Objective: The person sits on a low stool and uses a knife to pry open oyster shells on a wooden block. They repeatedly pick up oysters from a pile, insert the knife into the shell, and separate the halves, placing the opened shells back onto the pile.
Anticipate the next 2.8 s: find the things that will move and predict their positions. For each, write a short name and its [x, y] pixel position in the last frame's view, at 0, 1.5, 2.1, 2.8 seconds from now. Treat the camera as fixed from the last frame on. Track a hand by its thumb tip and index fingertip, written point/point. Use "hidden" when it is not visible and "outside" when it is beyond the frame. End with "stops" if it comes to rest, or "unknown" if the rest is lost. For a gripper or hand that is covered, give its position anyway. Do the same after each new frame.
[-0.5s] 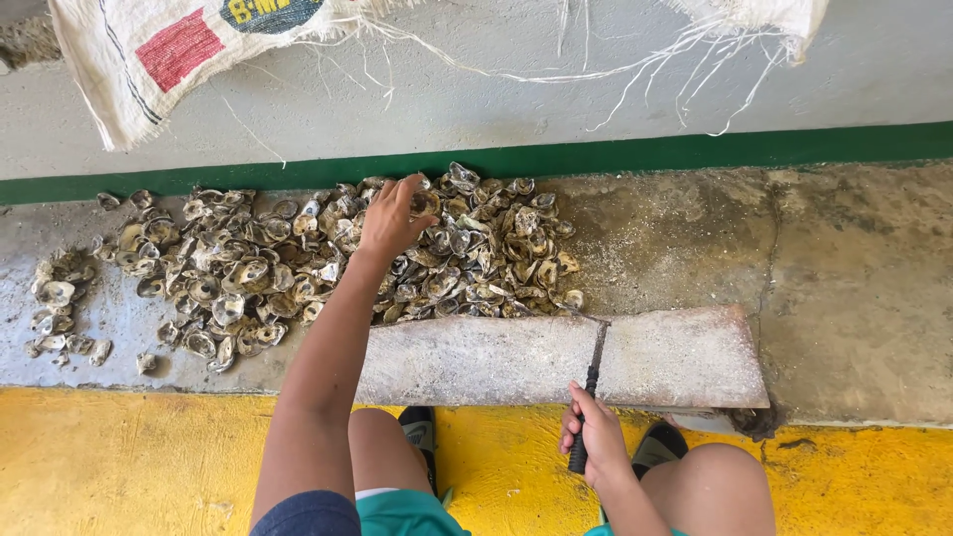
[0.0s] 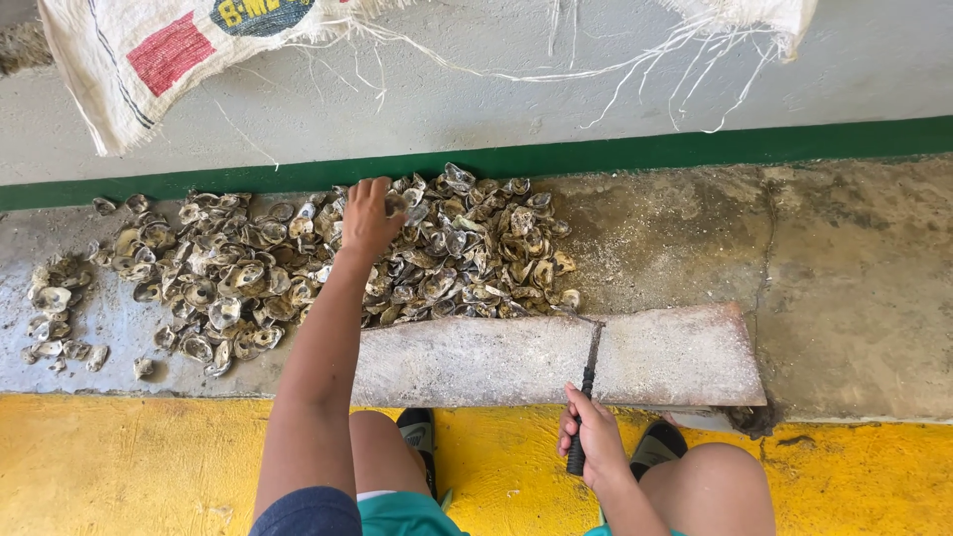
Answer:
left hand: [409, 219]/[390, 180] [448, 260]/[442, 255] [437, 195]/[443, 178] [447, 171]/[447, 169]

